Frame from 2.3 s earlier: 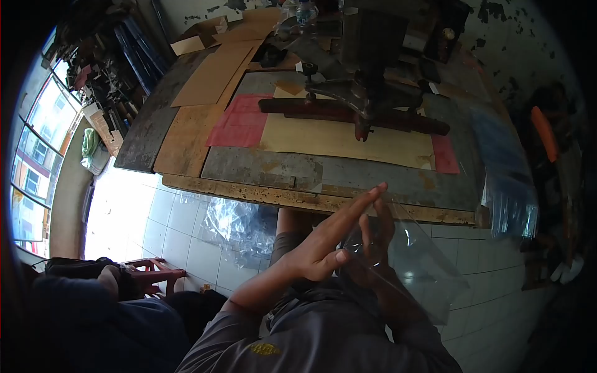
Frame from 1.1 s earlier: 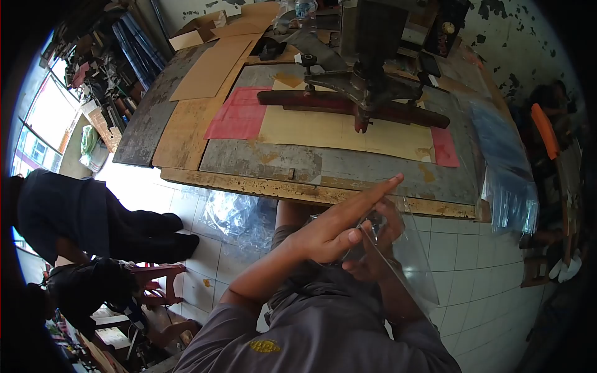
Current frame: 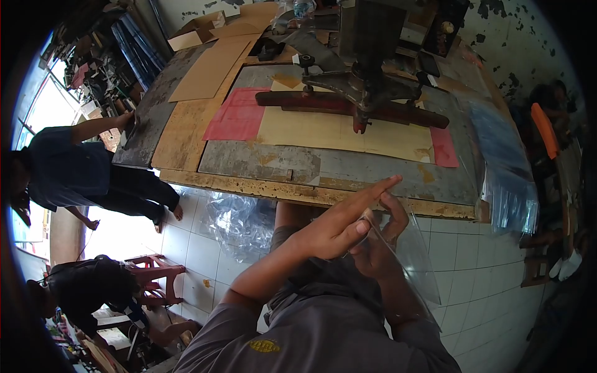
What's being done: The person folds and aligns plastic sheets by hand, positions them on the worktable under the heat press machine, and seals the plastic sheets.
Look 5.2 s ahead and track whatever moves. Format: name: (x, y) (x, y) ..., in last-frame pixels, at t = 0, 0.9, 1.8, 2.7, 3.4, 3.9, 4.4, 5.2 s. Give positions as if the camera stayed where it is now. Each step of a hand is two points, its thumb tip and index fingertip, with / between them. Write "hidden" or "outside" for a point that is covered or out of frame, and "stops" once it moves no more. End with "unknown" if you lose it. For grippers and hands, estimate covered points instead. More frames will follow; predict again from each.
clear plastic sheet: (399, 250) (428, 239) (417, 234) (406, 243) (402, 233) (396, 232) stops
left hand: (369, 225)/(389, 178) (380, 246)/(387, 183) (362, 251)/(372, 204) (334, 220)/(372, 199) (328, 213)/(346, 167) (347, 202)/(356, 165) (345, 222)/(359, 182) (355, 222)/(356, 185)
right hand: (349, 250)/(360, 207) (458, 251)/(461, 180) (455, 228)/(441, 199) (352, 256)/(338, 244) (339, 228)/(344, 197) (371, 250)/(347, 199) (387, 251)/(347, 216) (388, 249)/(371, 222)

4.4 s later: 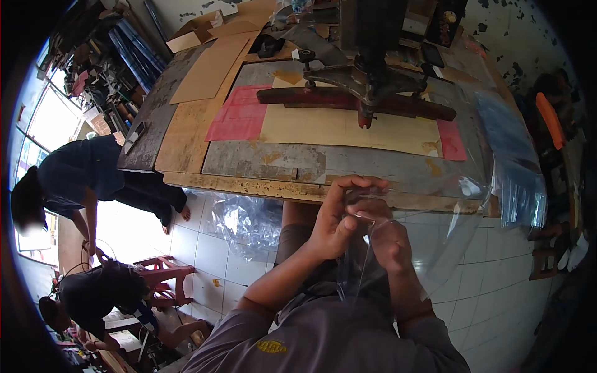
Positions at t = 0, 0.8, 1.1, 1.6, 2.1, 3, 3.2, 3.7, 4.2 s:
clear plastic sheet: (406, 238) (404, 236) (403, 237) (402, 238) (403, 238) (390, 236) (361, 230) (305, 242) (278, 238)
left hand: (352, 224)/(365, 180) (363, 223)/(363, 183) (379, 252)/(386, 209) (382, 252)/(389, 214) (378, 252)/(389, 213) (338, 223)/(351, 213) (267, 212)/(288, 203) (188, 244)/(210, 230) (170, 262)/(204, 205)
right hand: (396, 251)/(355, 216) (397, 249)/(380, 221) (397, 248)/(391, 224) (393, 251)/(386, 224) (414, 237)/(386, 218) (384, 250)/(363, 232) (351, 268)/(343, 245) (416, 251)/(407, 232) (361, 252)/(367, 244)

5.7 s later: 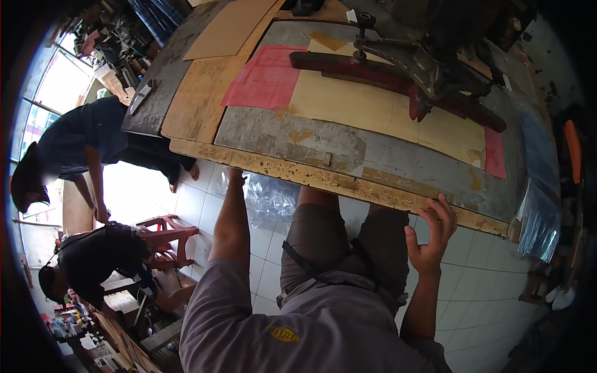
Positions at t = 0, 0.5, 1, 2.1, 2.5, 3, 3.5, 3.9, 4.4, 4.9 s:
clear plastic sheet: hidden hidden (542, 189) (557, 218) (539, 288) (474, 307) (517, 87) (425, 154) (388, 165) (371, 173)
left hand: (237, 155)/(238, 154) (261, 180)/(263, 180) (296, 212)/(302, 208) (393, 196)/(394, 172) (486, 254)/(511, 253) (401, 232)/(390, 219) (136, 49)/(142, 30) (203, 136)/(205, 132) (241, 164)/(234, 153) (229, 182)/(211, 169)
right hand: (408, 226)/(420, 212) (405, 228)/(418, 212) (543, 210)/(553, 198) unknown

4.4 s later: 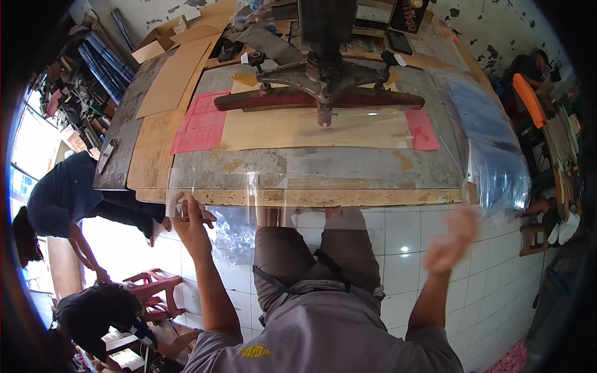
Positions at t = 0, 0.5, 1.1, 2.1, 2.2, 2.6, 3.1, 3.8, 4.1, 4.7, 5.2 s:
clear plastic sheet: (317, 173) (301, 183) (307, 195) (335, 259) (334, 253) (327, 250) (333, 249) (349, 249) (350, 251) (351, 250) (350, 255)
left hand: (190, 198)/(184, 191) (184, 215)/(168, 207) (302, 229)/(298, 205) (293, 232)/(309, 246) (296, 222)/(317, 240) (293, 210)/(327, 219) (284, 211)/(310, 236) (314, 241)/(327, 247) (330, 248)/(335, 242) (353, 253)/(357, 238) (343, 252)/(356, 238)
right hand: (425, 245)/(447, 212) (379, 223)/(385, 197) (385, 228)/(392, 202) (427, 234)/(438, 222) (433, 220)/(447, 204) (374, 242)/(381, 230) (388, 252)/(389, 250) (374, 260)/(386, 241) (400, 247)/(400, 243) (351, 264)/(360, 230) (358, 250)/(359, 229)

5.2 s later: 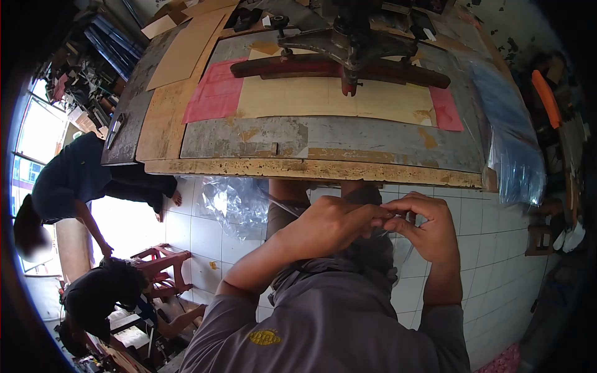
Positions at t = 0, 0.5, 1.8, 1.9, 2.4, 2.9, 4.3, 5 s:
clear plastic sheet: (373, 233) (378, 222) (360, 172) stops
left hand: (365, 229)/(381, 214) (323, 226)/(320, 205) (296, 143)/(293, 132) (297, 145)/(293, 134) stops
right hand: (382, 228)/(385, 206) (433, 193)/(435, 186) (435, 137)/(426, 140) (433, 137)/(426, 140) (435, 139)/(427, 132) (435, 152)/(430, 138) (427, 149)/(438, 151) (431, 150)/(435, 143)

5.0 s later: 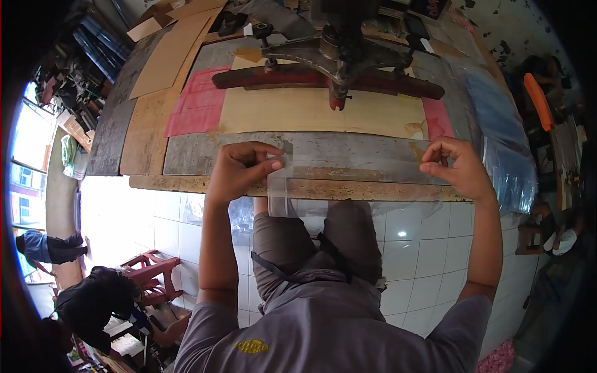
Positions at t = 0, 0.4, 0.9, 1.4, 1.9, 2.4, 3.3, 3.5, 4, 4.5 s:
clear plastic sheet: (350, 194) (358, 200) (361, 201) (344, 171) (337, 150) (339, 153) (343, 153) stops
left hand: (280, 164)/(278, 155) (287, 173)/(285, 166) (293, 177)/(291, 163) (278, 118)/(275, 113) (270, 112)/(278, 99) (282, 133)/(284, 109) (281, 135)/(294, 107) stops
right hand: (422, 169)/(427, 162) (435, 171)/(433, 162) (444, 171)/(440, 163) (416, 120)/(415, 118) (397, 105)/(400, 101) (404, 120)/(396, 109) (405, 135)/(396, 113) stops

